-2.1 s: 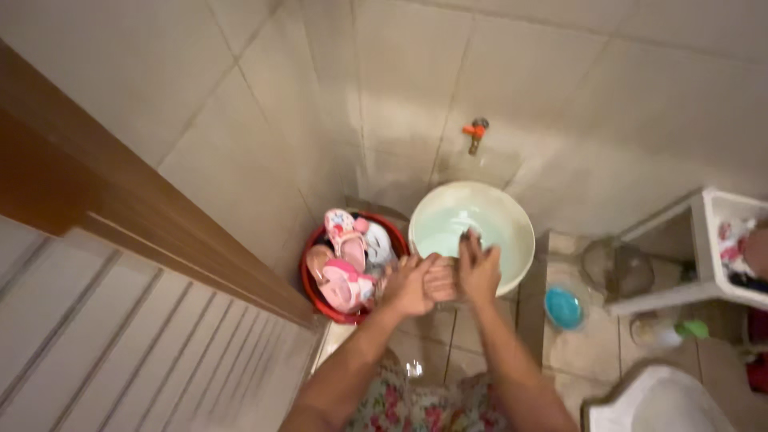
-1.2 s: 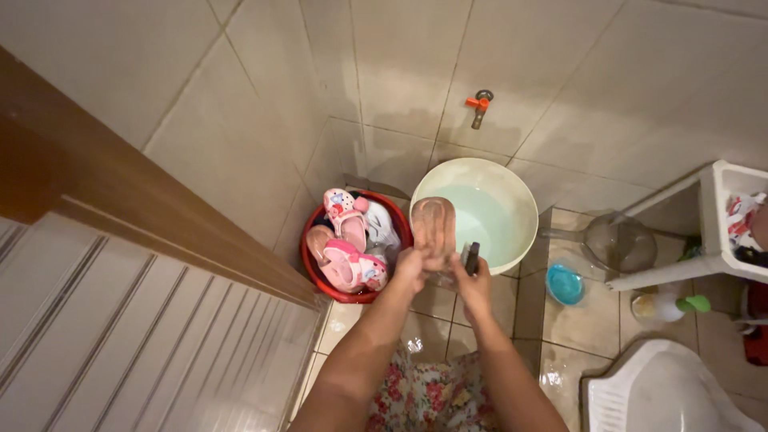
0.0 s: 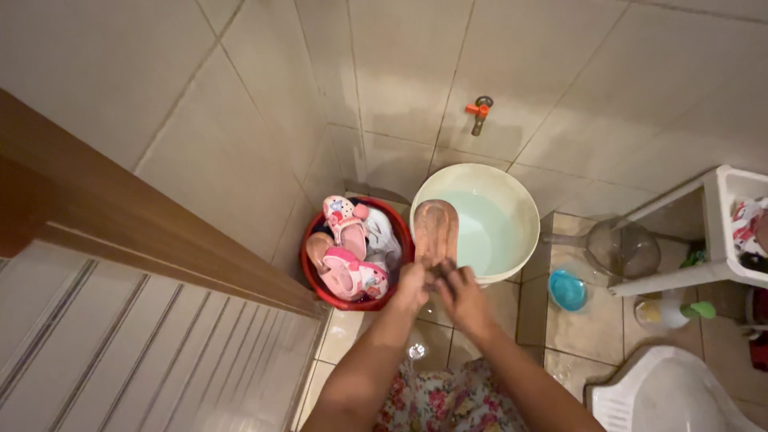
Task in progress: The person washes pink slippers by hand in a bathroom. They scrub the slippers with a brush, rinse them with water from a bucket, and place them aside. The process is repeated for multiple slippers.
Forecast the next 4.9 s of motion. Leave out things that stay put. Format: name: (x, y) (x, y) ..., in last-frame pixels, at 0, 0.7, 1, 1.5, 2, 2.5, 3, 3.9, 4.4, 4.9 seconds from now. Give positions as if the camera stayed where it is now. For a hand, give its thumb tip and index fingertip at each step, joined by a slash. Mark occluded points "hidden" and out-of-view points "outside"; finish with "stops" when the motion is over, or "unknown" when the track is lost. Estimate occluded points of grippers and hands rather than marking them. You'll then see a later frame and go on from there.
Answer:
pink slide slipper with cartoon charm: (436, 236) (440, 246) (438, 249) (435, 243) (444, 255) (440, 247) (432, 257) (452, 261) (449, 266) (445, 270)
black scrub brush: (442, 276) (468, 270) (471, 267) (443, 285) (483, 252) (427, 262) (458, 233) (427, 272) (460, 270) (491, 268)
left hand: (431, 252)/(434, 259) (436, 259)/(443, 259) (430, 259)/(441, 257) (435, 257)/(444, 255) (426, 264)/(437, 260) (409, 257)/(423, 260) (409, 263)/(420, 262) (423, 261)/(431, 259) stops
right hand: (440, 284)/(447, 263) (457, 280)/(464, 260) (462, 271)/(470, 254) (441, 291)/(446, 268) (478, 240)/(482, 229) (428, 278)/(420, 251) (445, 250)/(437, 227) (439, 278)/(428, 258) (463, 277)/(455, 256) (493, 280)/(491, 254)

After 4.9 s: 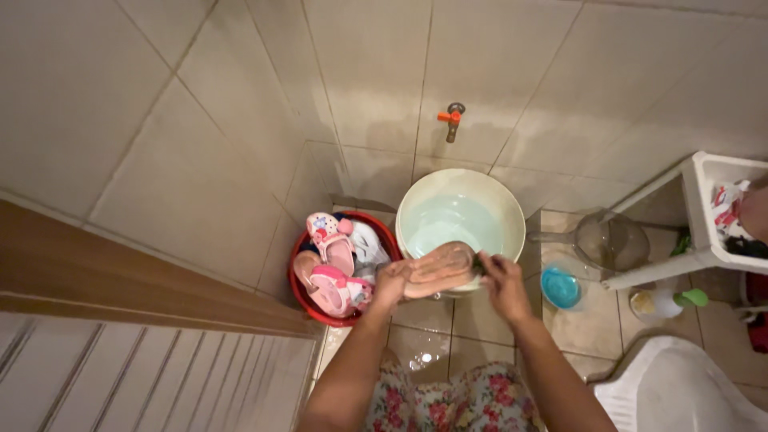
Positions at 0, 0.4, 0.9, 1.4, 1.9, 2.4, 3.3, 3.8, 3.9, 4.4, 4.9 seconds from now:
pink slide slipper with cartoon charm: (437, 270) (437, 267) (435, 279) (438, 282) (436, 280) (429, 279) (429, 281) (447, 256) (450, 249) (440, 258) (433, 266)
black scrub brush: (481, 265) (492, 250) (470, 247) (469, 244) (476, 249) (447, 255) (447, 249) (497, 249) (502, 242) (483, 250) (462, 259)
left hand: (411, 266)/(414, 263) (411, 271)/(406, 259) (422, 286)/(425, 278) (425, 303)/(425, 284) (417, 301)/(417, 284) (418, 298)/(415, 282) (421, 299)/(418, 283) (430, 281)/(418, 264) (438, 272)/(421, 248) (442, 272)/(440, 239) (426, 278)/(422, 244)
right hand: (484, 277)/(479, 250) (490, 258)/(495, 234) (469, 254)/(474, 231) (470, 260)/(469, 234) (473, 261)/(470, 236) (450, 274)/(445, 243) (451, 264)/(453, 239) (521, 242)/(501, 230) (526, 234)/(507, 220) (489, 242)/(488, 227) (459, 264)/(467, 242)

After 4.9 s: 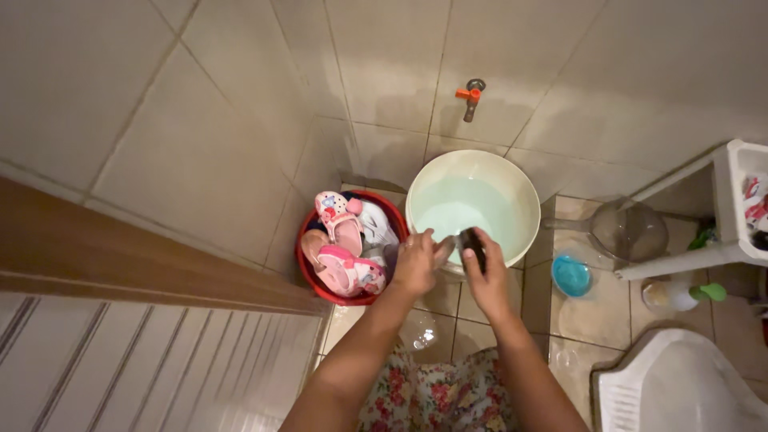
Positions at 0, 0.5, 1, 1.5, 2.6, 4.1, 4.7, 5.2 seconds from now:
black scrub brush: (472, 247) (456, 253) (477, 244) (447, 257) (485, 229) (481, 251) (446, 243) (484, 230)
left hand: (433, 265)/(431, 230) (434, 270)/(443, 255) (432, 273)/(451, 253) (435, 279)/(444, 264) (444, 266)/(437, 241) (439, 250)/(437, 236) (439, 249)/(443, 234) (446, 256)/(441, 231)
right hand: (468, 252)/(478, 230) (471, 267)/(456, 239) (485, 258)/(474, 228) (467, 276)/(451, 248) (486, 236)/(494, 214) (479, 263)/(472, 234) (459, 260)/(449, 237) (484, 241)/(490, 212)

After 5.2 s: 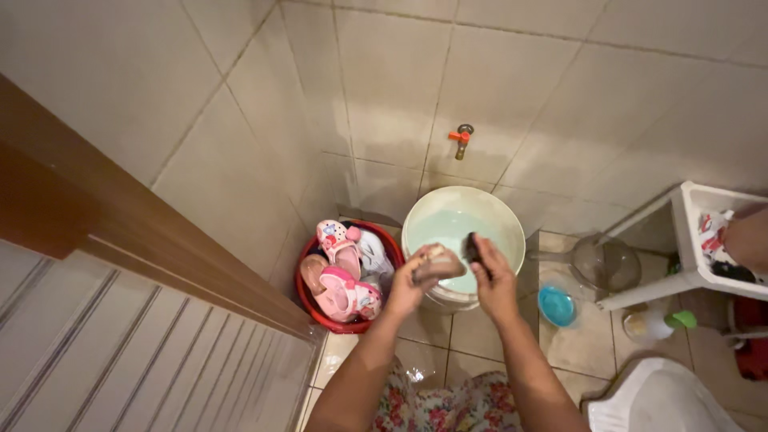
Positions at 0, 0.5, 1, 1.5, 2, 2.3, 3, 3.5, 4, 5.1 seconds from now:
pink slide slipper with cartoon charm: (438, 266) (432, 279) (418, 283) (423, 281) (430, 282) (423, 280) (411, 269) (413, 269) (403, 255) (380, 234)
black scrub brush: (473, 252) (460, 277) (436, 278) (468, 281) (467, 288) (461, 290) (425, 290) (427, 289) (430, 289) (457, 289)
left hand: (438, 278)/(434, 255) (420, 299)/(424, 288) (418, 295)/(414, 285) (408, 298)/(406, 286) (422, 300)/(414, 270) (431, 314)/(399, 260) (387, 241)/(407, 231) (395, 241)/(409, 232) (381, 227)/(408, 221) (354, 226)/(369, 209)
right hand: (473, 262)/(478, 235) (471, 298)/(465, 270) (447, 297)/(438, 274) (474, 292)/(470, 267) (464, 287)/(473, 269) (459, 287)/(462, 274) (427, 285)/(435, 287) (434, 280)/(436, 282) (437, 292)/(439, 290) (470, 286)/(467, 283)

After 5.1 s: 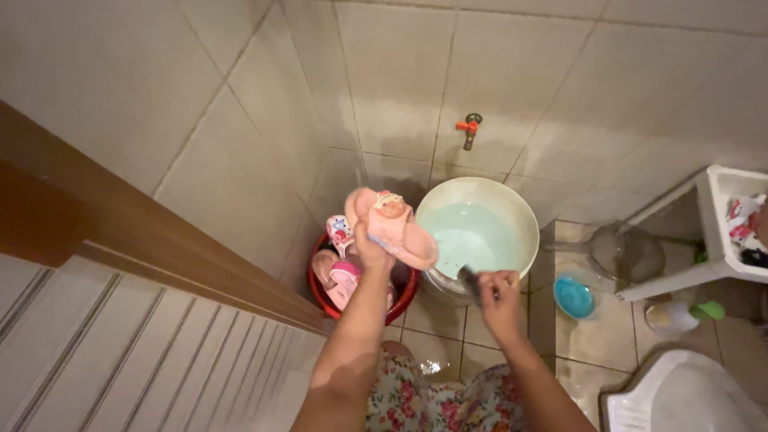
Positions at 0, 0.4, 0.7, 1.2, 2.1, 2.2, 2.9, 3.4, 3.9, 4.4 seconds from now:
pink slide slipper with cartoon charm: (391, 227) (428, 248) (441, 270) (422, 236) (444, 236) (458, 238) (526, 266) (475, 243) (431, 222) (389, 222)
black scrub brush: (469, 282) (482, 267) (486, 230) (437, 275) (461, 276) (479, 275) (597, 352) (591, 334) stops
translucent gray water dipper: (625, 254) (625, 254) (625, 254) (625, 254) (625, 254) (625, 254) (625, 254) (625, 254) (614, 247) (475, 217)
left hand: (365, 218)/(380, 201) (398, 267)/(398, 229) (410, 253)/(452, 262) (417, 233)/(434, 228) (451, 237)/(437, 222) (467, 243)/(451, 230) (519, 259)/(536, 261) (461, 231)/(484, 235) (430, 247)/(419, 223) (395, 241)/(382, 225)
right hand: (483, 279)/(480, 276) (469, 253)/(467, 254) (470, 237)/(483, 222) (439, 282)/(448, 278) (476, 267)/(475, 278) (492, 265)/(494, 273) (601, 338)/(594, 341) (599, 288)/(602, 286) (577, 240)/(574, 244) (504, 257)/(508, 252)

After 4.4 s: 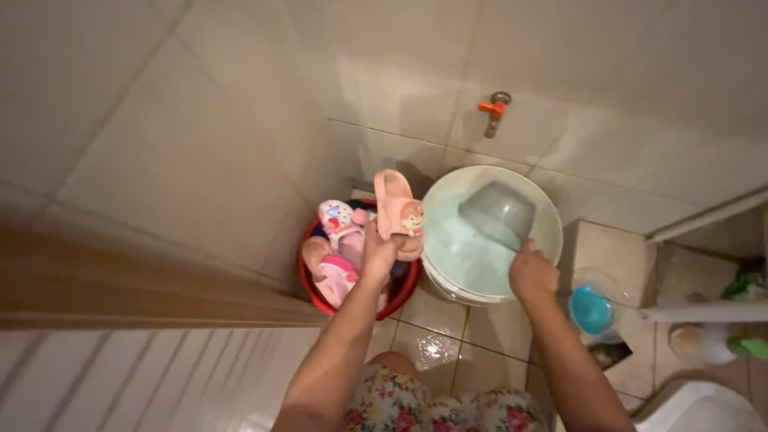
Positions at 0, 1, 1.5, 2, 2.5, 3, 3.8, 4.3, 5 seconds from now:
pink slide slipper with cartoon charm: (398, 215) (393, 203) (383, 194) (381, 202) (390, 237) (400, 240) (375, 200) (392, 217) (397, 211)
translucent gray water dipper: (498, 215) (430, 141) (461, 176) (474, 240) (452, 173) (421, 163) (483, 232) (448, 167) (484, 199)
left hand: (403, 237)/(391, 217) (386, 207)/(384, 197) (374, 195)/(367, 195) (376, 193)/(368, 182) (382, 226)/(390, 215) (391, 229)/(395, 213) (356, 220)/(361, 208) (380, 220)/(378, 210) (379, 211)/(387, 207)
right hand: (526, 261)/(531, 255) (406, 191)/(410, 193) (476, 229)/(479, 218) (482, 266)/(486, 267) (426, 222)/(436, 224) (424, 216)/(428, 213) (495, 269)/(502, 269) (418, 214)/(428, 216) (480, 249)/(482, 242)

